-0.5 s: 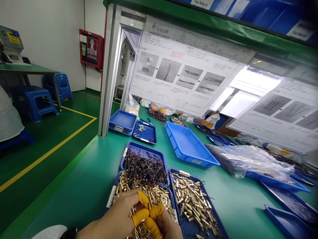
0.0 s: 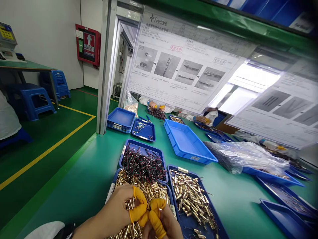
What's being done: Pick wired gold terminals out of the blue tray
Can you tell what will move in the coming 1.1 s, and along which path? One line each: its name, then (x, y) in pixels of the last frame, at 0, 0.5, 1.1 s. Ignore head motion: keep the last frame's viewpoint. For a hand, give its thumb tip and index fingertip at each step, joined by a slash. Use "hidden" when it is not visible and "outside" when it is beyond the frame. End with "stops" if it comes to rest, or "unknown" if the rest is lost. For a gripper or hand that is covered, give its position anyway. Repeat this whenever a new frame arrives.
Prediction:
wired gold terminal: (149, 207) (156, 207) hidden
left hand: (143, 207)/(143, 213) (143, 202)/(142, 208) (125, 216)/(141, 219)

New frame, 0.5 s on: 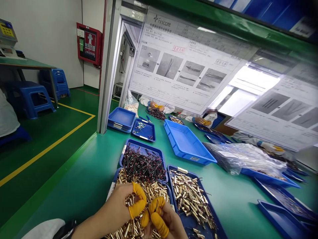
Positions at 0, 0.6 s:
left hand: (144, 201)/(143, 206) (125, 215)/(141, 218)
right hand: (150, 213)/(147, 214) (155, 203)/(156, 209)

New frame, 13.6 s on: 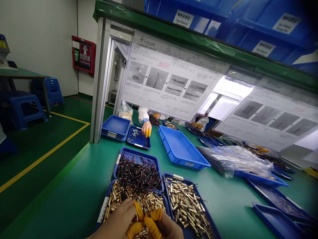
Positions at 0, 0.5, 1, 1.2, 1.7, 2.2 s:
wired gold terminal: hidden (140, 208) (145, 216) (145, 219) hidden hidden
left hand: (136, 226)/(141, 224) (134, 210)/(141, 209) (135, 215)/(140, 222) (135, 219)/(141, 223) (130, 214)/(142, 215) (134, 211)/(143, 210)

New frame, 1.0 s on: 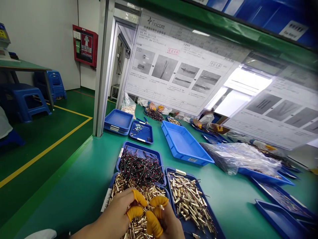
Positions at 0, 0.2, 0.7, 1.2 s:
left hand: (138, 207)/(143, 214) (138, 211)/(144, 214) (133, 205)/(145, 207) (137, 203)/(146, 202)

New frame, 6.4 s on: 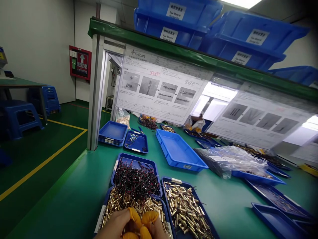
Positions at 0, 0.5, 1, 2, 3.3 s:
left hand: (133, 236)/(137, 233) (132, 232)/(130, 234) (135, 236)/(138, 236) (134, 222)/(140, 224) (131, 219)/(137, 212)

